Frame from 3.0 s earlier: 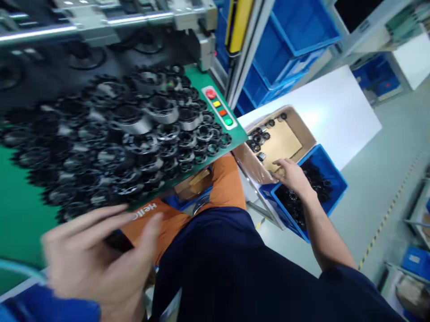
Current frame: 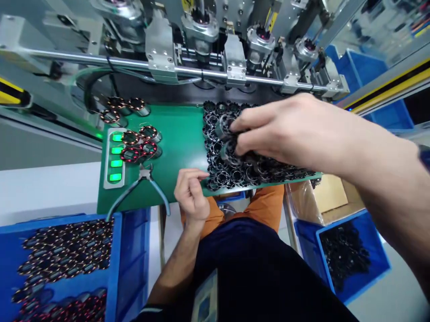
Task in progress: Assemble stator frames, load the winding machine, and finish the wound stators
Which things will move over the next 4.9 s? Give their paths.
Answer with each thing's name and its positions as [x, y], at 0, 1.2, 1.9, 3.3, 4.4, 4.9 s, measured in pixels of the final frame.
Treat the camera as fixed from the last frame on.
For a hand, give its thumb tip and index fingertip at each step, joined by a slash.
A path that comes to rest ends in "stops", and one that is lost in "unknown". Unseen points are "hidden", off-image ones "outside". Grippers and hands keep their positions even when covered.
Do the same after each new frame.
second bunch of black-capped stator cores: hidden hidden hidden [324, 186] [323, 184] [336, 188]
left hand: [194, 177]/[210, 179] [202, 177]/[212, 178] [334, 200]/[336, 198] [316, 183]/[313, 178] [332, 206]/[335, 202] [278, 217]/[278, 219]

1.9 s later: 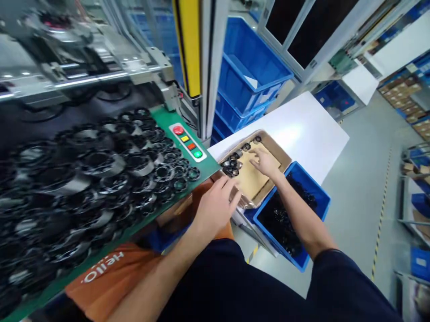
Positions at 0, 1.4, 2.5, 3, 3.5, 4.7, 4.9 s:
second bunch of black-capped stator cores: hidden [256, 161] [250, 162] [254, 163] outside hidden hidden
left hand: [237, 189]/[240, 185] [241, 166]/[238, 162] [254, 187]/[255, 181] [164, 263]/[165, 266] outside outside unknown
right hand: [243, 161]/[245, 154] [251, 162]/[254, 158] [256, 167]/[250, 161] [248, 166]/[250, 168] outside unknown

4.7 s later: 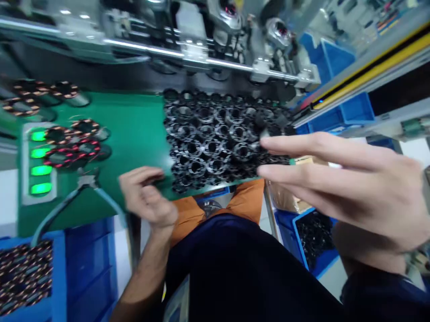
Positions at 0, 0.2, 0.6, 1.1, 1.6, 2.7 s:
third bunch of black-capped stator cores: hidden hidden hidden [291, 174] [295, 172] [302, 174]
right hand: [290, 174]/[256, 175] [322, 172]/[319, 169] [283, 178]/[286, 173] [286, 176]/[289, 173] [290, 178]/[292, 170] [322, 173]/[299, 187]

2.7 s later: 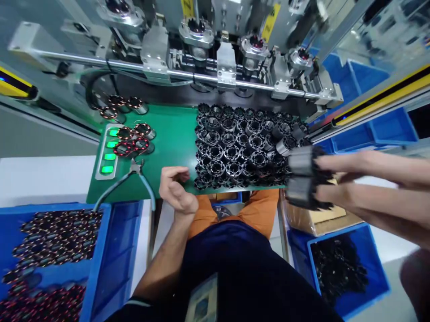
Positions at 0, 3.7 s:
right hand: [324, 178]/[302, 189] [289, 195]/[277, 200]

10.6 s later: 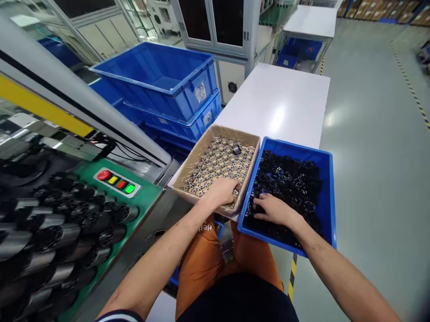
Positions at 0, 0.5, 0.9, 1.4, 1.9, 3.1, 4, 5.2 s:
silver steel stator core: hidden hidden hidden [220, 166] [233, 176] [233, 180] [231, 182] [235, 178]
silver steel stator core: hidden hidden hidden [223, 176] [233, 190] [234, 192] hidden [234, 191]
handful of black plastic stator frames: hidden [263, 205] [271, 187] [281, 185] [250, 175] [247, 180] [252, 180] [254, 180]
left hand: [236, 196]/[236, 190] [235, 197]/[236, 191] [232, 201]/[232, 196] [225, 168]/[228, 166] [231, 167]/[242, 167] [232, 169]/[244, 180] [254, 186]/[245, 180] [236, 170]/[242, 177]
right hand: [255, 216]/[254, 208] [255, 214]/[254, 205] [259, 190]/[263, 186] [264, 185]/[276, 188] [239, 174]/[238, 173] [241, 183]/[237, 183] [241, 187]/[243, 176] [239, 188]/[238, 177]

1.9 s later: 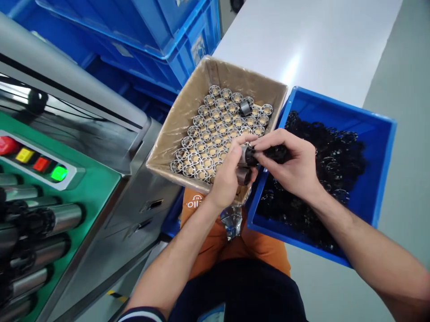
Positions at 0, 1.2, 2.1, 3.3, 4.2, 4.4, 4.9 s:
silver steel stator core: [245, 155] [248, 165] [245, 171] [251, 161] hidden hidden [228, 111]
silver steel stator core: [243, 175] [245, 182] hidden [246, 180] [235, 134] [233, 126] [258, 155]
handful of black plastic stator frames: [274, 155] [272, 165] [279, 165] [285, 166] [286, 147] [287, 149] [269, 153]
left hand: [241, 138]/[257, 138] [245, 144]/[262, 160] [287, 178]/[264, 162] [253, 146]/[258, 157] unknown
right hand: [254, 151]/[255, 151] [258, 169]/[253, 169] [259, 175]/[264, 158] [254, 177]/[255, 159] [278, 148]/[281, 137] [278, 146]/[276, 134] [263, 152]/[266, 144]

